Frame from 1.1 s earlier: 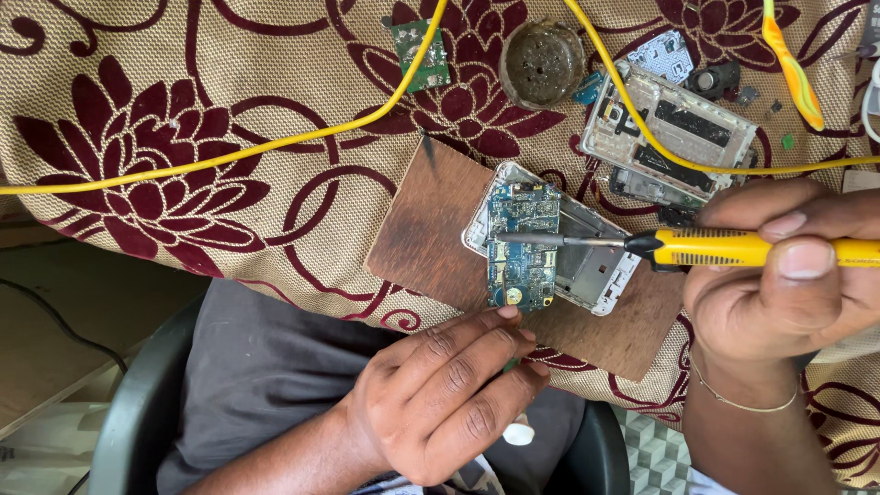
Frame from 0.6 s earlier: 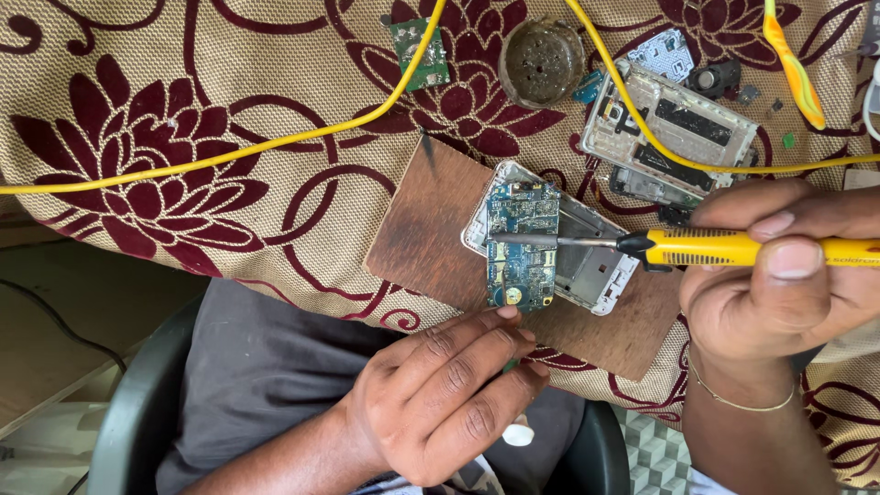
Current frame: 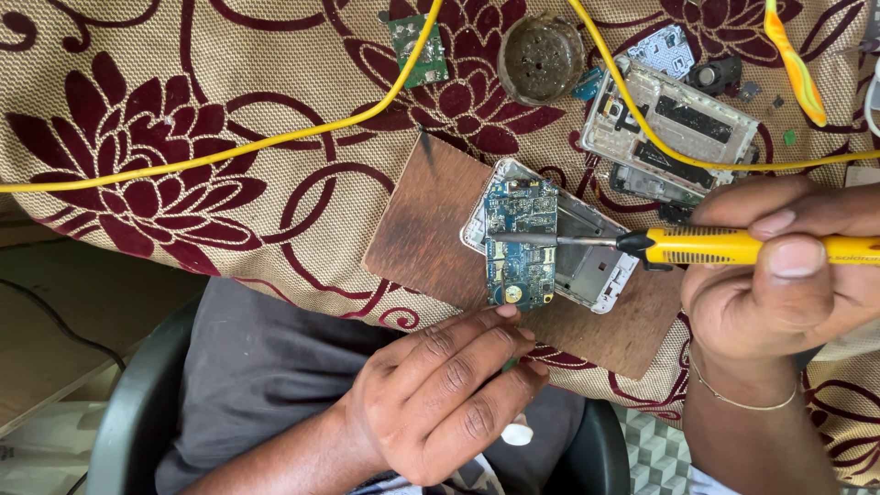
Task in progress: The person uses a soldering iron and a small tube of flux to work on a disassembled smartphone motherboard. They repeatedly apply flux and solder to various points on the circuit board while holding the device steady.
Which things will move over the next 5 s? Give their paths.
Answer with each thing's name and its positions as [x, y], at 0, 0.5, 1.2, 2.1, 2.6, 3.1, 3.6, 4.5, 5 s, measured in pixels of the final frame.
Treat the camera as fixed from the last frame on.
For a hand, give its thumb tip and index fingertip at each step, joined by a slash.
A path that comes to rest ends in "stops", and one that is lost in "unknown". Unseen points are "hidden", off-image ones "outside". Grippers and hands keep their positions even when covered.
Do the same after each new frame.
right hand: [802, 244]/[787, 223] [798, 248]/[784, 225] [800, 244]/[785, 224] [826, 233]/[788, 232] [819, 234]/[782, 231] [814, 234]/[789, 229] [816, 242]/[790, 229] [823, 234]/[787, 235] [823, 229]/[794, 234]

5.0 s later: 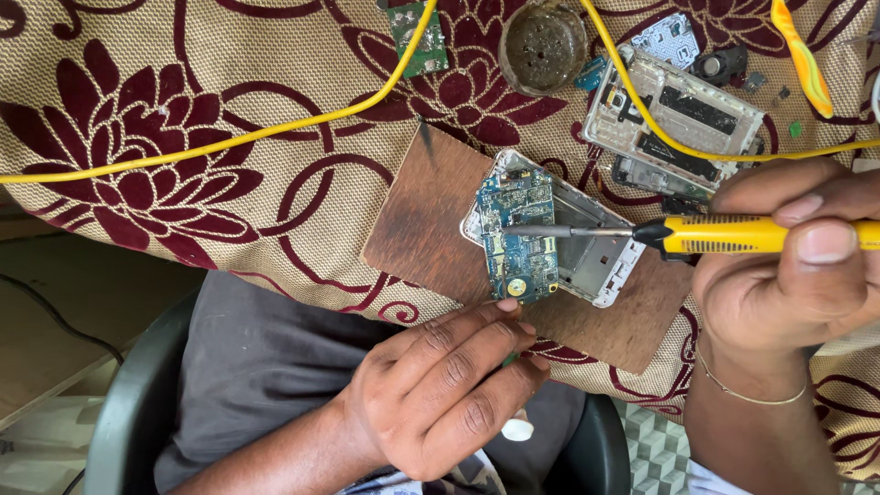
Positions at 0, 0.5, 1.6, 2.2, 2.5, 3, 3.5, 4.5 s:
yellow soldering iron: [723, 234] [724, 233] [718, 182] [703, 149] [676, 136] [657, 114] [669, 129] [682, 147]
left hand: [532, 358]/[528, 344] [530, 358]/[525, 345] [529, 358]/[523, 348] [519, 365]/[521, 349] [513, 366]/[517, 352] [525, 353]/[520, 343] [522, 354]/[520, 344] unknown
right hand: [829, 222]/[799, 229] [830, 223]/[795, 223] [823, 150]/[786, 162] [798, 90]/[769, 115] [757, 78]/[738, 102] [721, 55]/[713, 84] [740, 56]/[727, 86] [770, 88]/[749, 109]

